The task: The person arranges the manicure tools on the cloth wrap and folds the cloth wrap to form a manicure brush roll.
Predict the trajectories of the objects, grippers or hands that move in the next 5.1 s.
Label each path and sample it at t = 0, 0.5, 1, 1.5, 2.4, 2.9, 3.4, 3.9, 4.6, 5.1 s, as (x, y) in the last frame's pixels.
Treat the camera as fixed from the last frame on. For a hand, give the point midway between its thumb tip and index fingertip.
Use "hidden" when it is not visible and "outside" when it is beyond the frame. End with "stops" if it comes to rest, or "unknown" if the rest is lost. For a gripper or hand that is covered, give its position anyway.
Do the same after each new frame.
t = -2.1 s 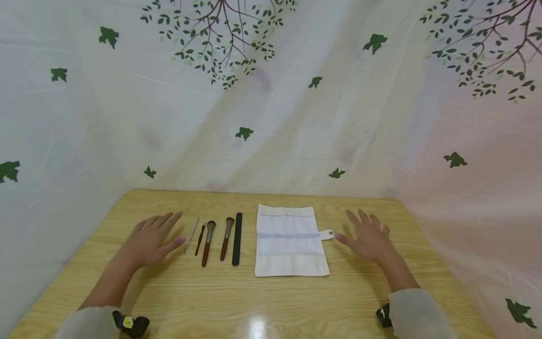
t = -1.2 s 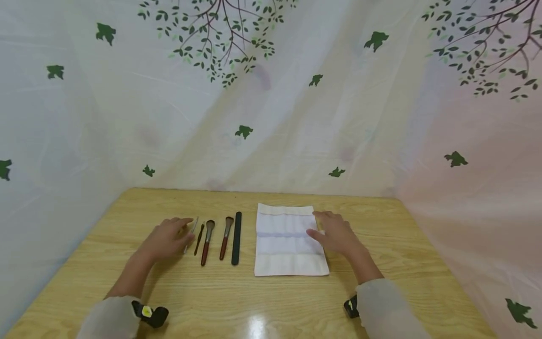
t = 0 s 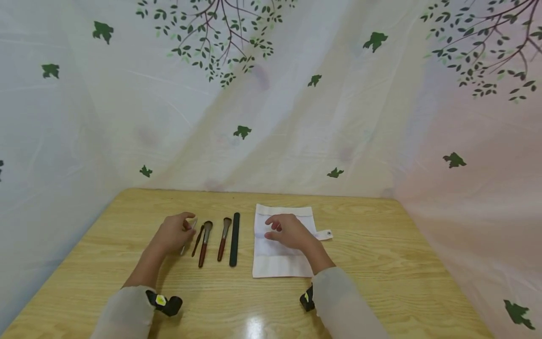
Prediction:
black nail file: (235, 239) (235, 239) (235, 239) (235, 239) (235, 239) (233, 240) (234, 239) (234, 237) (237, 224) (247, 221)
left hand: (196, 224) (195, 222) (193, 222) (200, 218) (240, 213) (242, 217) (242, 220) (241, 216) (243, 197) (251, 194)

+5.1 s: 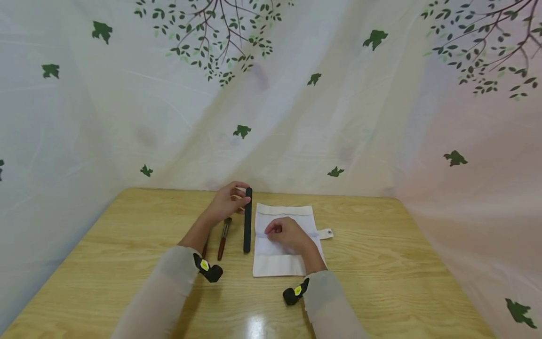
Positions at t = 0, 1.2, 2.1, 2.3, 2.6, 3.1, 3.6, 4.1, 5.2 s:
black nail file: (247, 220) (256, 202) (261, 217) (262, 219) (262, 221) (262, 225) (262, 227) (262, 230) (262, 238)
left hand: (251, 194) (254, 178) (261, 193) (262, 197) (263, 199) (263, 202) (264, 204) (264, 207) (263, 215)

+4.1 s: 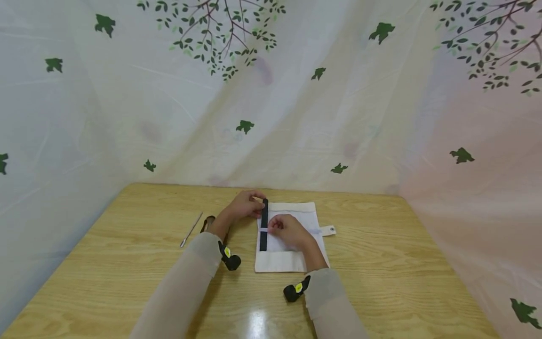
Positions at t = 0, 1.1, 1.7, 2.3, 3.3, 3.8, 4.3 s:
left hand: (266, 203) (265, 211) (265, 211) (265, 212) (265, 209) (255, 199) (240, 203)
right hand: (270, 230) (271, 229) (276, 224) (281, 232) stops

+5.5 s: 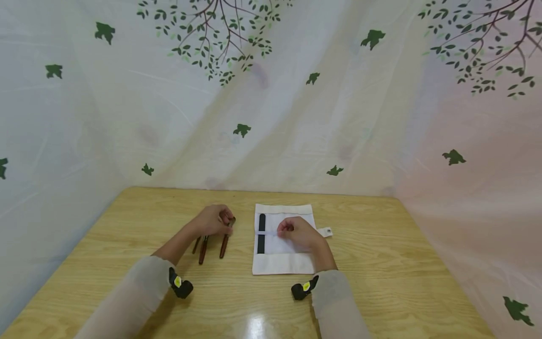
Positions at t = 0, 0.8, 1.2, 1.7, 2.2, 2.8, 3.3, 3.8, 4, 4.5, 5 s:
shorter red-handled brush: (226, 237) (232, 230) (243, 220) (256, 211) (269, 206) (272, 214) (273, 219) (274, 223) (275, 230) (275, 231) (275, 235)
left hand: (234, 225) (242, 217) (251, 204) (258, 194) (267, 190) (273, 198) (274, 204) (275, 208) (276, 213) (278, 213) (279, 217)

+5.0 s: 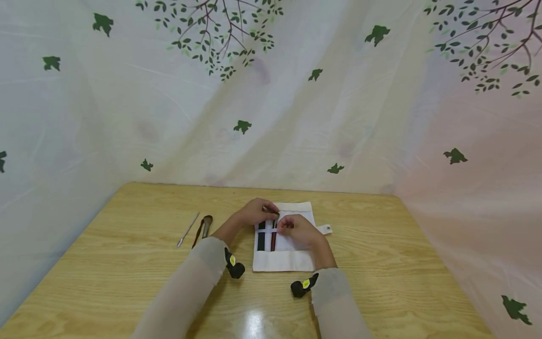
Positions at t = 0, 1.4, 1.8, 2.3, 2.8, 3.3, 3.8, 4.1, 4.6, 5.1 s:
left hand: (279, 214) (276, 222) (276, 222) (276, 222) (276, 222) (277, 222) (269, 207) (257, 202) (230, 203) (214, 221)
right hand: (279, 230) (280, 230) (289, 227) stops

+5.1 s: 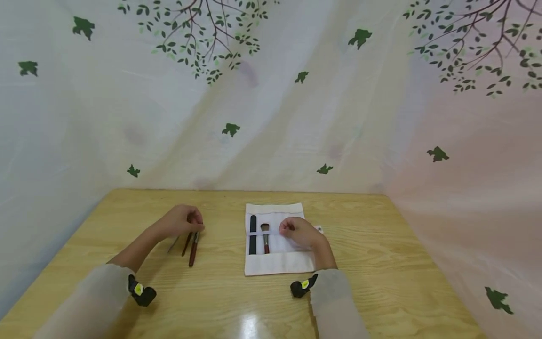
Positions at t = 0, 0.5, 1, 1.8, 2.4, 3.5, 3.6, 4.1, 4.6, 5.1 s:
longer red-handled brush: (195, 244) (197, 242) (203, 242) (222, 229) (246, 207) (271, 210) (272, 210) (274, 217) (276, 224) (276, 228)
left hand: (204, 225) (201, 235) (209, 233) (228, 220) (250, 200) (271, 203) (272, 204) (274, 204) (279, 209) (279, 213)

